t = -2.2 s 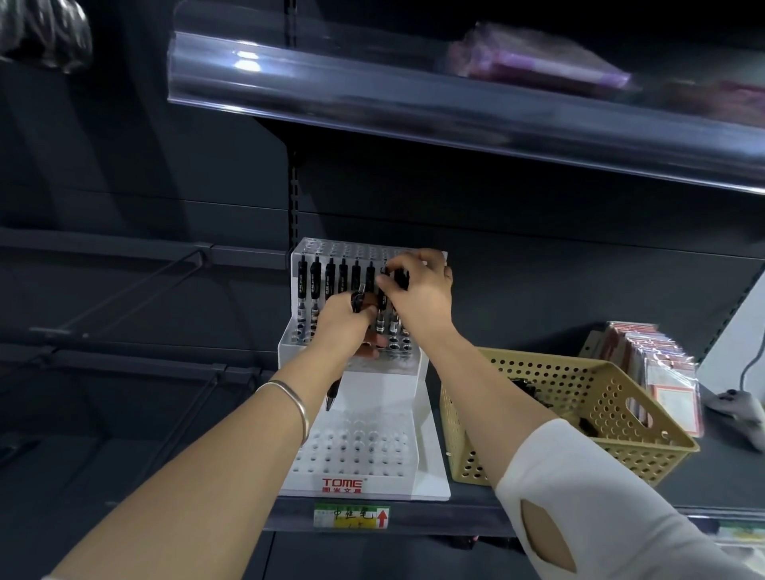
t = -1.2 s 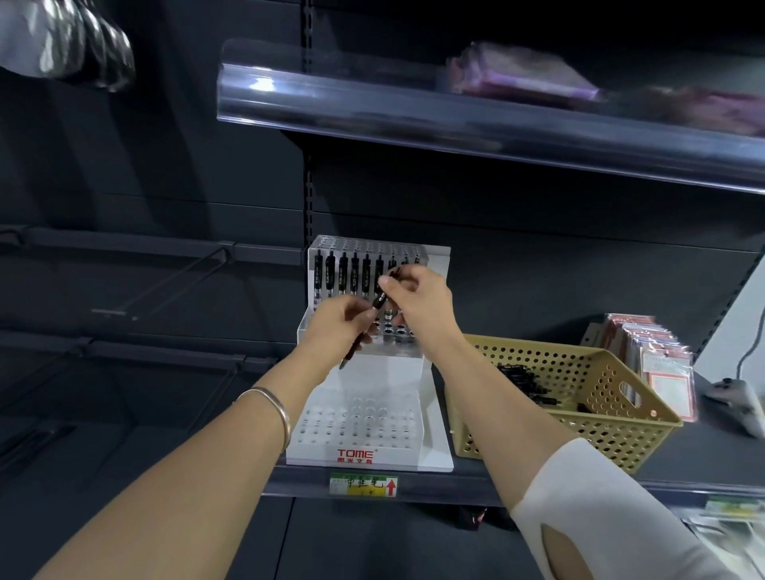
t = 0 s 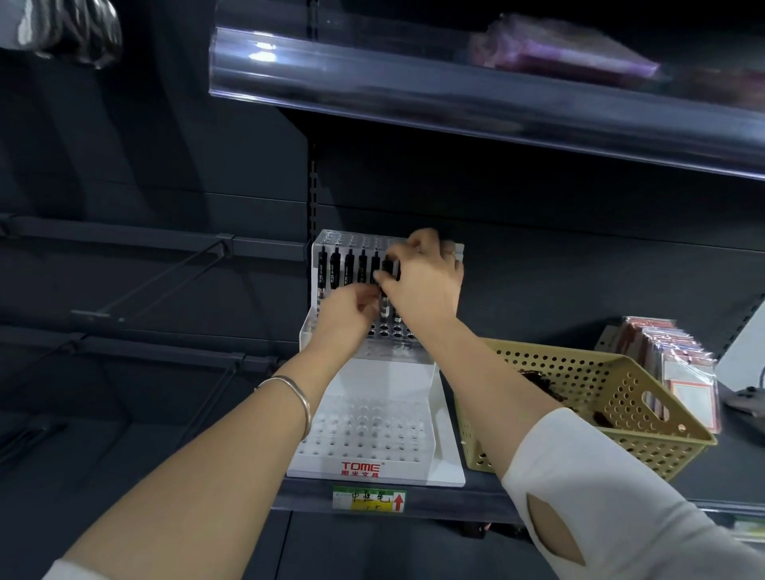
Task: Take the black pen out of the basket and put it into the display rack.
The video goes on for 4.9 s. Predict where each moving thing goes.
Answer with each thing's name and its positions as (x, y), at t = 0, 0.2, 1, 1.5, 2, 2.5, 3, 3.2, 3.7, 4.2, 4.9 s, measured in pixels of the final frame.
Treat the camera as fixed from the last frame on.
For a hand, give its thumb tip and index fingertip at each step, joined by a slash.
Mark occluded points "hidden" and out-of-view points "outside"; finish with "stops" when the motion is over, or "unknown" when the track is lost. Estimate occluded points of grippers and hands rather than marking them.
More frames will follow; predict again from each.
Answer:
bunch of black pens: hidden hidden hidden hidden hidden (527, 392) (536, 366) (552, 358) (539, 345) (440, 316) (327, 304)
black pen: hidden hidden hidden hidden hidden hidden hidden hidden (562, 340) (477, 323) (391, 288)
left hand: (371, 302)/(379, 287) (386, 299)/(387, 295) (503, 346)/(507, 345) (505, 396)/(534, 393) (526, 382)/(535, 368) (530, 400)/(520, 379) (543, 372)/(535, 354) (572, 369)/(552, 352) (574, 338)/(571, 335) (458, 300)/(456, 301) (345, 285)/(343, 290)
right hand: (382, 266)/(396, 254) (384, 267)/(398, 252) (522, 351)/(514, 348) (564, 387)/(552, 381) (569, 379)/(560, 378) (572, 391)/(564, 388) (586, 371)/(573, 374) (580, 360)/(572, 358) (576, 319)/(571, 311) (507, 290)/(500, 290) (390, 262)/(396, 254)

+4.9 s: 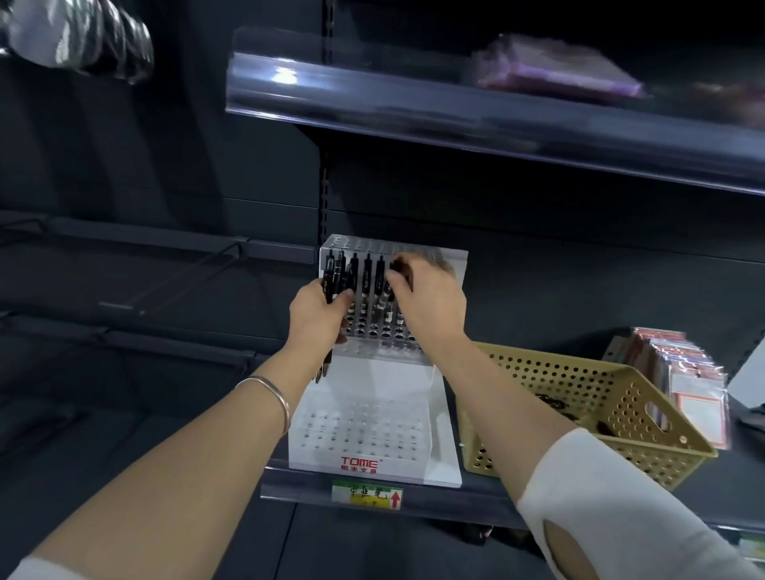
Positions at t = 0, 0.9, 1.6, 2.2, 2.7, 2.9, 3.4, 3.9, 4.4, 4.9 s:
bunch of black pens: (331, 305) (338, 301) (316, 294) (324, 301) (320, 307) (331, 307) (323, 319) (318, 334) (311, 336) hidden
black pen: hidden hidden (362, 278) (375, 271) (365, 289) (363, 290) (363, 300) hidden hidden hidden
black pen: hidden hidden hidden hidden hidden hidden hidden (345, 314) (342, 308) (362, 278)
left hand: (348, 287)/(347, 292) (362, 286)/(359, 286) (329, 273)/(338, 277) (342, 276)/(341, 289) (338, 283)/(342, 291) (348, 280)/(353, 288) (345, 287)/(344, 301) (347, 299)/(359, 306) (339, 302)/(347, 309) (306, 279)/(321, 280)
right hand: (392, 266)/(398, 259) (382, 253)/(388, 255) (372, 245)/(374, 243) (375, 240)/(384, 238) (370, 266)/(379, 283) (363, 269)/(373, 279) (362, 278)/(370, 302) (358, 276)/(358, 281) (353, 300)/(352, 304) (367, 266)/(370, 283)

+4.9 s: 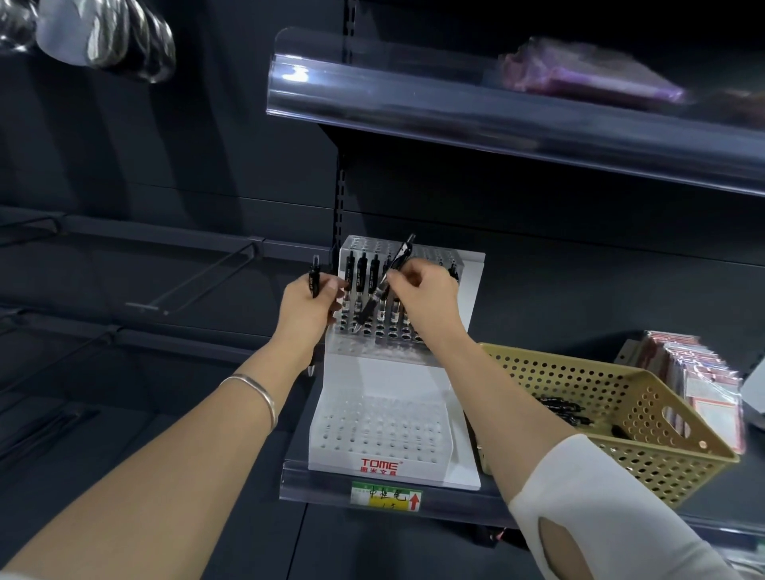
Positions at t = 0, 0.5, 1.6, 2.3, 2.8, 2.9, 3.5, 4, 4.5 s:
black pen: (313, 305) (328, 308) (332, 316) (357, 286) (361, 279) (370, 267) (364, 289) (361, 290) hidden
left hand: (329, 281)/(345, 281) (346, 287)/(359, 282) (354, 303)/(358, 303) (343, 298)/(352, 301) (334, 292)/(343, 281) (326, 290)/(337, 280) (333, 304)/(345, 289) (341, 314)/(352, 301) (402, 319)/(416, 312)
right hand: (391, 268)/(394, 285) (380, 281)/(390, 297) (344, 288)/(344, 285) (361, 265)/(363, 276) (367, 262)/(368, 281) (375, 250)/(376, 265) (365, 282)/(375, 302) (358, 284)/(369, 304) (434, 334)/(435, 317)

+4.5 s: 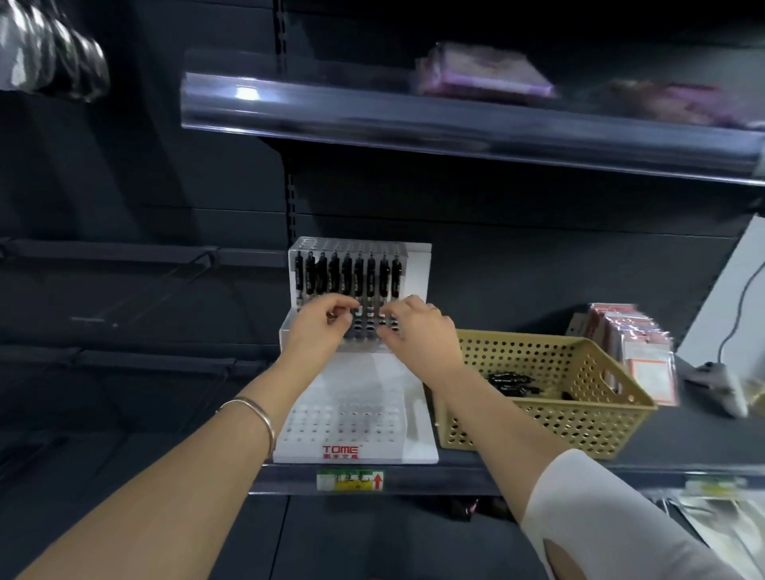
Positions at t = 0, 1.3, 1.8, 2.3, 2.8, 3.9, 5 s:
bunch of black pens: hidden (503, 386) (507, 351) (529, 320) (480, 307) (264, 284) (261, 301)
black pen: hidden hidden hidden hidden (494, 306) (306, 274) hidden
left hand: (347, 310)/(360, 302) (497, 403)/(496, 376) (515, 354)/(506, 344) (545, 322)/(532, 314) (492, 312)/(492, 311) (271, 290)/(270, 287) (270, 296)/(277, 300)
right hand: (380, 322)/(383, 306) (530, 362)/(523, 364) (554, 332)/(546, 344) (549, 320)/(541, 326) (504, 295)/(507, 313) (302, 253)/(318, 273) (278, 284)/(283, 304)

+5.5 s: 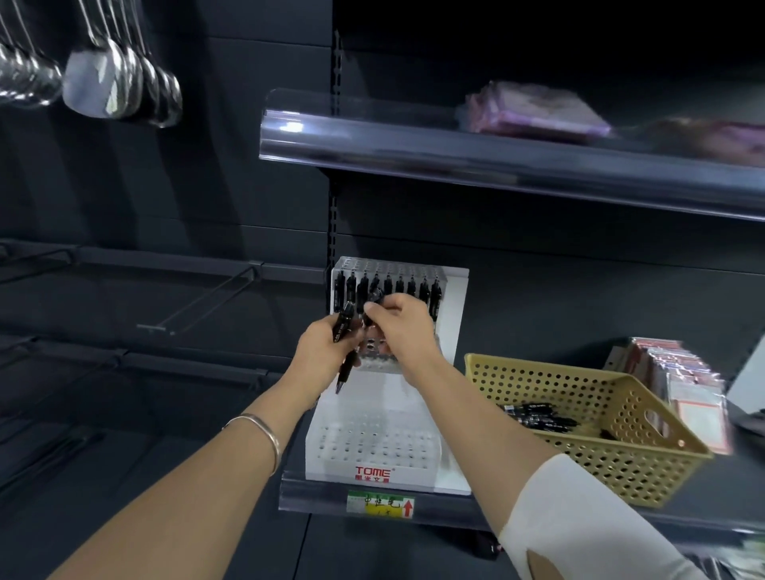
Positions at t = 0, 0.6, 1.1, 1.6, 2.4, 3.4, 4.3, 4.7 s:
bunch of black pens: (344, 341) (379, 338) (385, 337) (386, 349) (378, 346) hidden hidden hidden
black pen: (362, 329) (460, 306) (434, 315) (436, 311) hidden hidden hidden hidden
black pen: hidden hidden hidden hidden (417, 328) (423, 315) stops
left hand: (362, 327)/(366, 329) (401, 325)/(384, 317) (405, 323)/(409, 330) (406, 328)/(407, 343) (399, 329)/(408, 332) (389, 326)/(389, 336) (389, 330)/(392, 337) (395, 343)/(392, 343)
right hand: (369, 304)/(370, 309) (465, 289)/(472, 288) (434, 316)/(447, 328) (436, 303)/(447, 308) (427, 301)/(427, 314) (416, 299)/(436, 324) (421, 289)/(426, 285) (415, 296)/(427, 284)

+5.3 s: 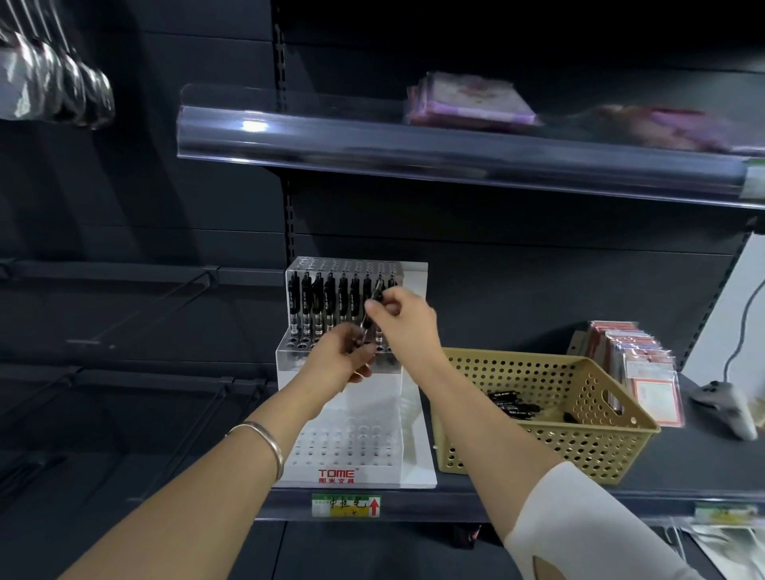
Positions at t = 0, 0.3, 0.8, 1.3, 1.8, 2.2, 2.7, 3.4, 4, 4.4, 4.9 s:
black pen: (367, 321) (383, 305) (367, 307) (365, 308) (367, 309) (381, 309) hidden hidden hidden hidden hidden
bunch of black pens: hidden hidden hidden hidden hidden hidden hidden (502, 403) (503, 369) (512, 361) (505, 342)
left hand: (371, 343)/(372, 341) (368, 331)/(369, 321) (329, 325)/(342, 315) (329, 328)/(342, 319) (333, 327)/(346, 318) (349, 332)/(363, 324) (480, 385)/(491, 383) (491, 424)/(498, 387) (515, 382)/(496, 367) (539, 369)/(528, 365) (520, 354)/(510, 351)
right hand: (369, 298)/(373, 301) (386, 279)/(391, 296) (367, 287)/(379, 302) (371, 294)/(381, 315) (366, 277)/(372, 274) (384, 281)/(389, 268) (511, 380)/(504, 380) (529, 387)/(517, 385) (546, 367)/(537, 373) (533, 357)/(532, 362) (554, 340)/(554, 339)

